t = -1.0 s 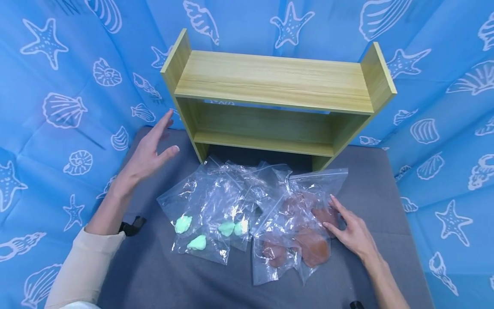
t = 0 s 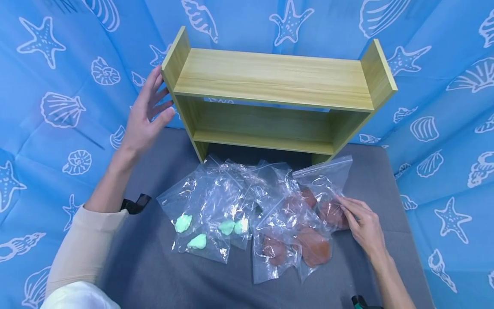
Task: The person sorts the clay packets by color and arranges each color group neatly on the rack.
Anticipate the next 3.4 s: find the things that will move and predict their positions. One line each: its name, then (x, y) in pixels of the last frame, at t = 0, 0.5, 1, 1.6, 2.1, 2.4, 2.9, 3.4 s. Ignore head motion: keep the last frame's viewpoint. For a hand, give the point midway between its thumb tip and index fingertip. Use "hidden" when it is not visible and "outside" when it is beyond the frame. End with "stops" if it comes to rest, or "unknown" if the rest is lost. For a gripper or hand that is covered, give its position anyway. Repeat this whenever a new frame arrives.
clear bag of brown clay: (329, 202) (332, 200) (329, 196) (320, 191) (306, 175) (301, 167) (292, 141) (276, 104)
left hand: (173, 84) (174, 67) (176, 59) (176, 44) stops
right hand: (345, 204) (351, 202) (349, 193) (341, 183) (330, 167) (325, 155) (323, 123) (301, 81)

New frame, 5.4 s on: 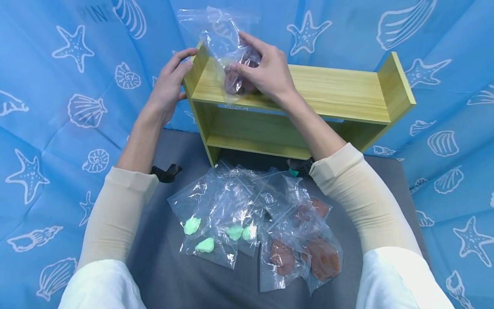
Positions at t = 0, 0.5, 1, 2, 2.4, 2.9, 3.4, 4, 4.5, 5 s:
clear bag of brown clay: (234, 64) (237, 62) (222, 57) (225, 61) stops
right hand: (240, 49) (251, 61) (229, 58) (287, 82) (315, 108) (333, 140) (350, 172) (353, 203) (351, 223) (338, 237)

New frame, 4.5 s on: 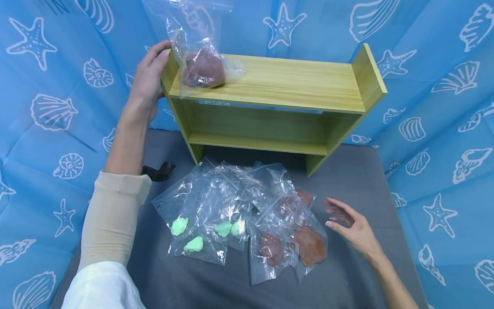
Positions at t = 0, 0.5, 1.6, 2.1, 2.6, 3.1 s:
clear bag with large brown clay lump: (304, 237) (304, 237) (307, 238) (311, 235) (307, 214) (300, 191)
right hand: (332, 211) (322, 225) (322, 231) (327, 230) (328, 211) (331, 189)

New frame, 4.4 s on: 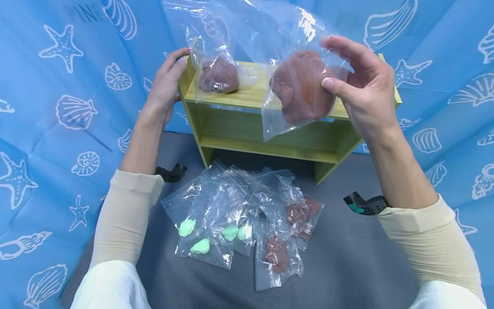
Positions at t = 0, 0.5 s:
clear bag with large brown clay lump: (290, 70) (267, 52)
right hand: (329, 64) (299, 44)

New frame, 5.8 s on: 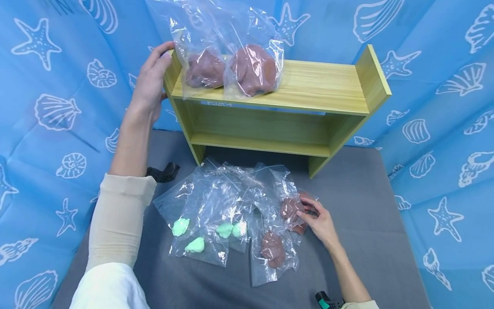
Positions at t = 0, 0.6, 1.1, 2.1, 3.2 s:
clear bag with small brown clay lump: (285, 201) (284, 203) (282, 200) (283, 194) (301, 161)
right hand: (304, 205) (299, 210) (306, 204) (313, 196) (342, 164)

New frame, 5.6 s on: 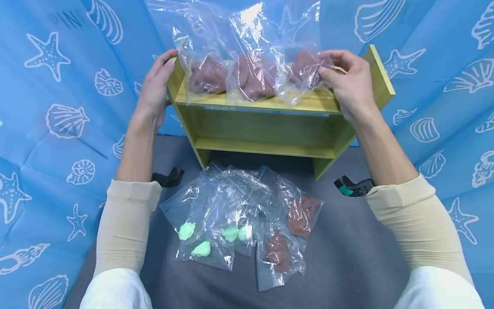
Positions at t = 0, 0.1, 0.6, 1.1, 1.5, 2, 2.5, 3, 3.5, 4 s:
right hand: (323, 63) (321, 64) (332, 62) (349, 79) (351, 113) (346, 152) (338, 183) (331, 195) (324, 198) (317, 202)

